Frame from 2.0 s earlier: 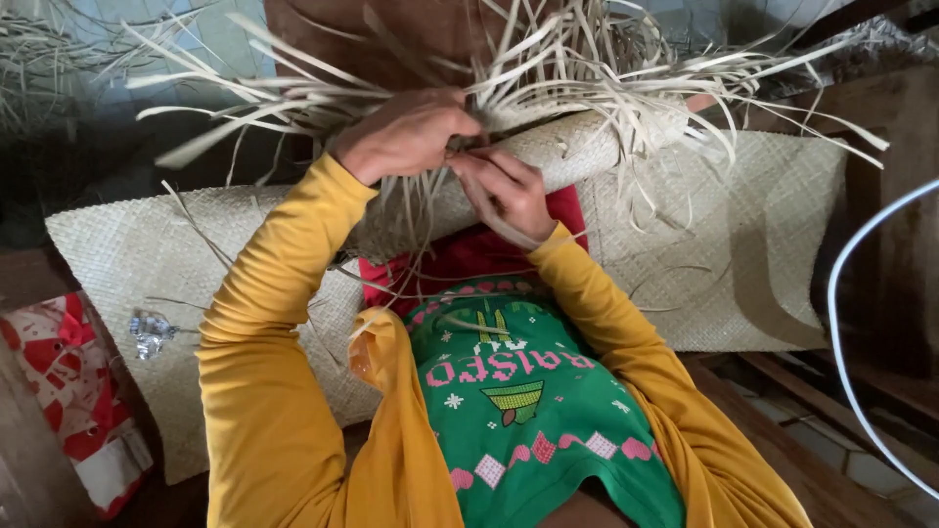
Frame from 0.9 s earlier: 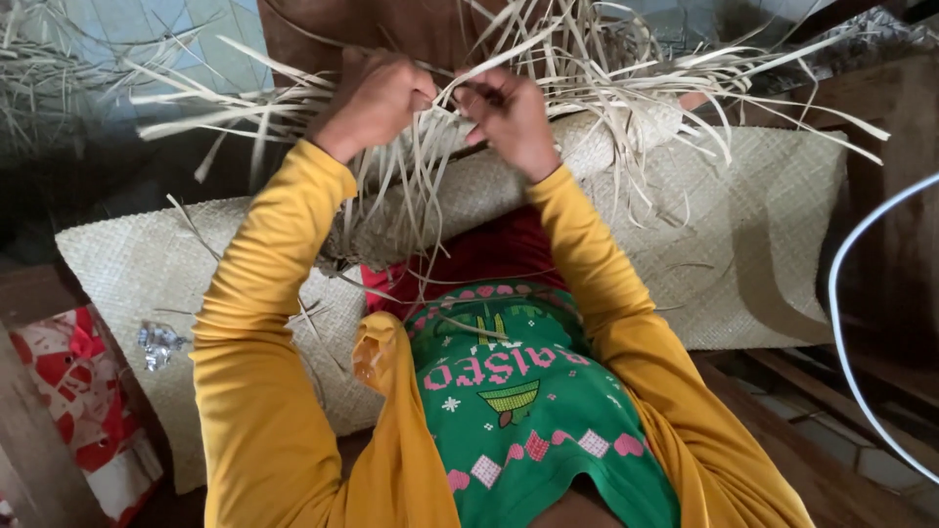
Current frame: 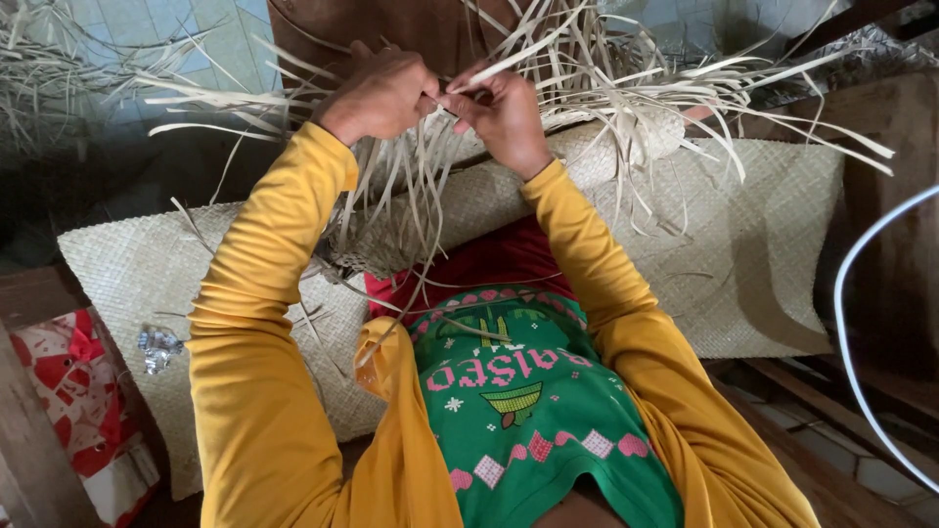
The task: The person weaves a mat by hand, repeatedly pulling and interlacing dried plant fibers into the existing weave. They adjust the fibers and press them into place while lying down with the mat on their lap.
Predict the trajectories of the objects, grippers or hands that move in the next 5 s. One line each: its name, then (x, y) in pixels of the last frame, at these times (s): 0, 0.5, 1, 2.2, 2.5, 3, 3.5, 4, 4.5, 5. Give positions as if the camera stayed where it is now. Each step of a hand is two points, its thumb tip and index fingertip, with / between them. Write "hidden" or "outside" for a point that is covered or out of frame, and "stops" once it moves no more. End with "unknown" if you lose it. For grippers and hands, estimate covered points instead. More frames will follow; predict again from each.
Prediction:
left hand: (434, 104)/(427, 119) (430, 101)/(437, 116) (440, 103)/(439, 114) (446, 113)/(443, 119) (448, 104)/(444, 117) (451, 108)/(433, 119) (458, 106)/(433, 121) (447, 120)/(422, 115) (454, 117)/(438, 122) (456, 108)/(426, 116)
right hand: (440, 100)/(445, 94) (439, 142)/(424, 137) (446, 138)/(443, 146) (468, 107)/(461, 111) (463, 111)/(459, 126) (473, 117)/(464, 109) (447, 141)/(448, 143) (485, 77)/(470, 75) (477, 115)/(468, 104) (449, 144)/(450, 149)

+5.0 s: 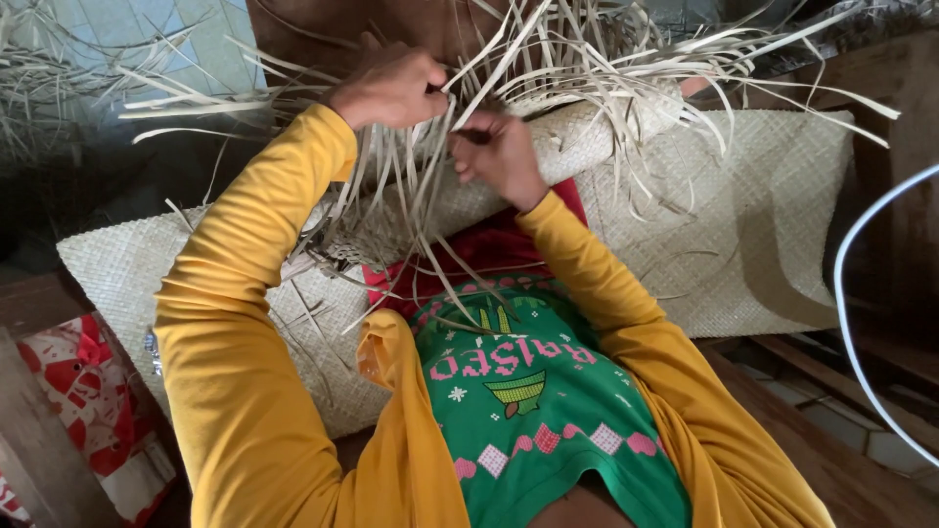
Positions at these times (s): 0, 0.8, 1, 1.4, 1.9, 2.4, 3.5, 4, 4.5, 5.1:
left hand: (450, 100)/(419, 111) (456, 103)/(422, 107) (454, 106)/(429, 110) (448, 124)/(442, 113) (443, 111)/(446, 114) (465, 80)/(442, 87) (445, 110)/(431, 113) (447, 107)/(452, 115) (437, 106)/(427, 106) (471, 8)/(478, 14)
right hand: (444, 138)/(446, 144) (463, 156)/(466, 125) (448, 136)/(445, 132) (479, 76)/(476, 84) (489, 102)/(462, 103) (480, 92)/(458, 97) (457, 109)/(469, 104) (450, 167)/(455, 161) (464, 145)/(452, 122) (413, 203)/(395, 156)

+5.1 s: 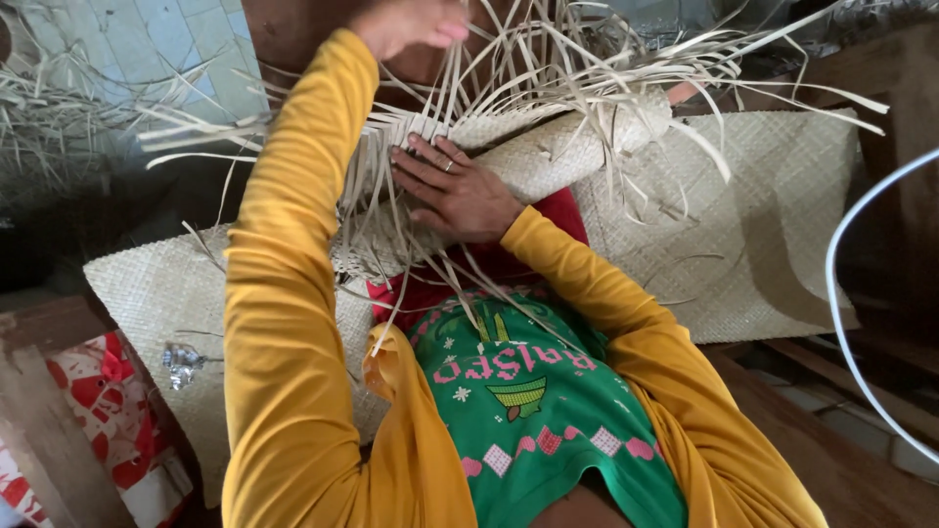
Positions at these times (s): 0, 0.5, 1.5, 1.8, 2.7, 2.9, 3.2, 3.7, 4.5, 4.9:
left hand: (461, 30)/(468, 35) (471, 137)/(467, 144) (463, 129)/(447, 123) (433, 160)/(431, 143) (331, 107)/(310, 117) (400, 140)/(393, 139) (463, 132)/(458, 128) (456, 141)/(450, 133) (409, 129)/(400, 99) (457, 167)/(461, 130)
right hand: (409, 216)/(390, 172) (407, 223)/(394, 174) (406, 223)/(393, 179) (408, 220)/(401, 182) (404, 220)/(388, 176) (405, 223)/(397, 184) (413, 220)/(422, 203) (411, 223)/(432, 211) (412, 217)/(405, 177) (429, 215)/(430, 192)

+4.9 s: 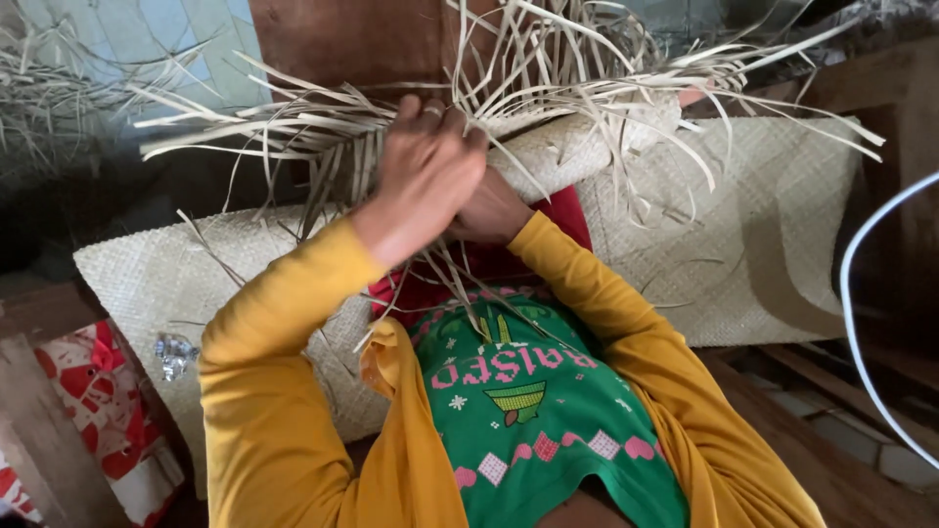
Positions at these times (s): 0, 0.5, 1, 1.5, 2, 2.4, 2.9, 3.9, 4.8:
left hand: (458, 163)/(464, 126) (424, 96)/(426, 120) (420, 102)/(432, 115) (429, 97)/(430, 114) (439, 102)/(429, 117) (439, 99)/(435, 117) (437, 114)/(417, 125) (442, 110)/(437, 121) (448, 107)/(435, 116)
right hand: (427, 210)/(428, 186) (479, 105)/(470, 98) (451, 100)/(447, 91) (441, 112)/(442, 108) (451, 126)/(445, 110) (433, 135)/(432, 137) (460, 99)/(455, 114) (439, 135)/(435, 135) (454, 130)/(452, 137)

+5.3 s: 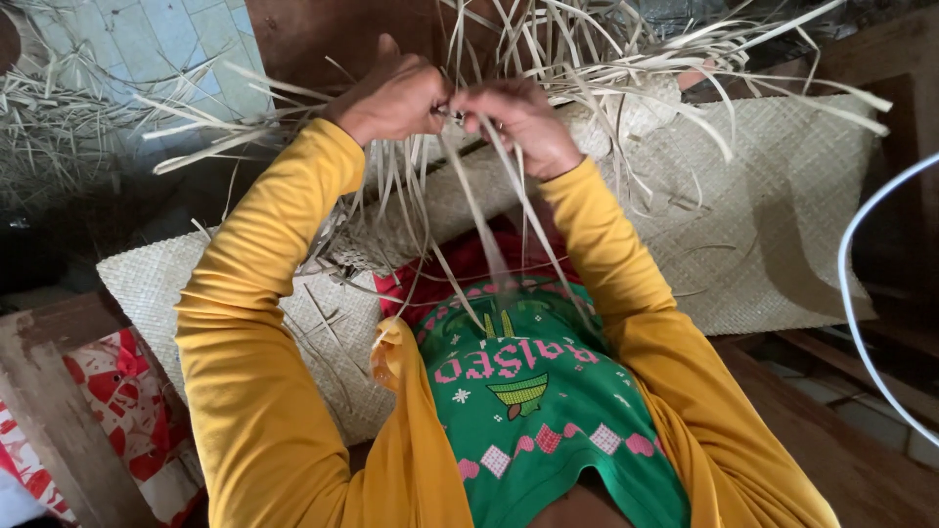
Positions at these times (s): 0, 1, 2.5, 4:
left hand: (449, 130)/(434, 123) (450, 120)/(450, 122) (456, 122)/(433, 128) (461, 75)/(455, 79)
right hand: (465, 99)/(457, 108) (466, 111)/(468, 102) (457, 141)/(460, 138) (459, 125)/(459, 110)

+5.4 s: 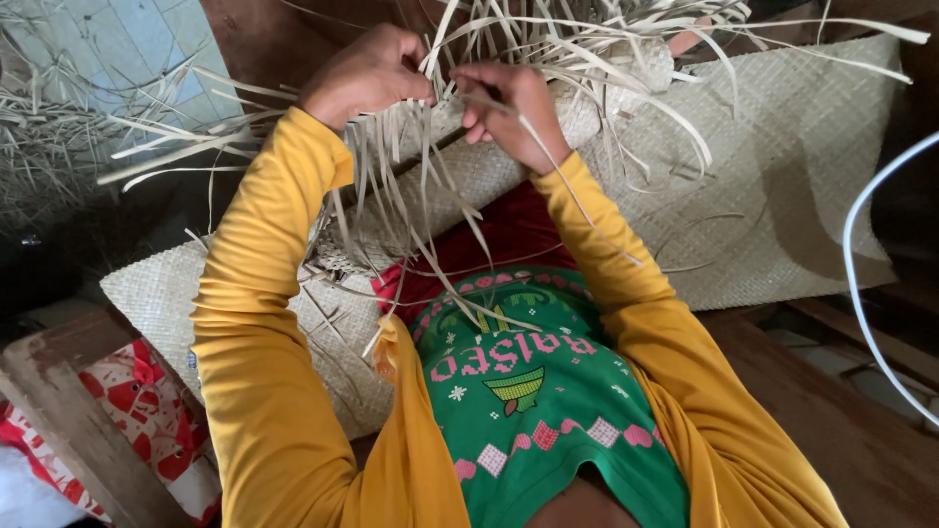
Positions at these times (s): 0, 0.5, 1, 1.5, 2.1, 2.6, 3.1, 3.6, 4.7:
left hand: (436, 97)/(424, 83) (436, 88)/(435, 81) (436, 89)/(430, 80) (435, 82)/(432, 66) (442, 58)/(442, 55) (438, 54)/(440, 53) (435, 67)/(434, 52) (445, 85)/(443, 79) (445, 123)/(436, 90)
right hand: (462, 96)/(448, 77) (441, 77)/(438, 83) (453, 94)/(443, 66) (448, 87)/(444, 84) (448, 86)/(445, 76) (437, 91)/(438, 84) (463, 96)/(459, 88) (458, 71)/(471, 63) (455, 75)/(452, 74)

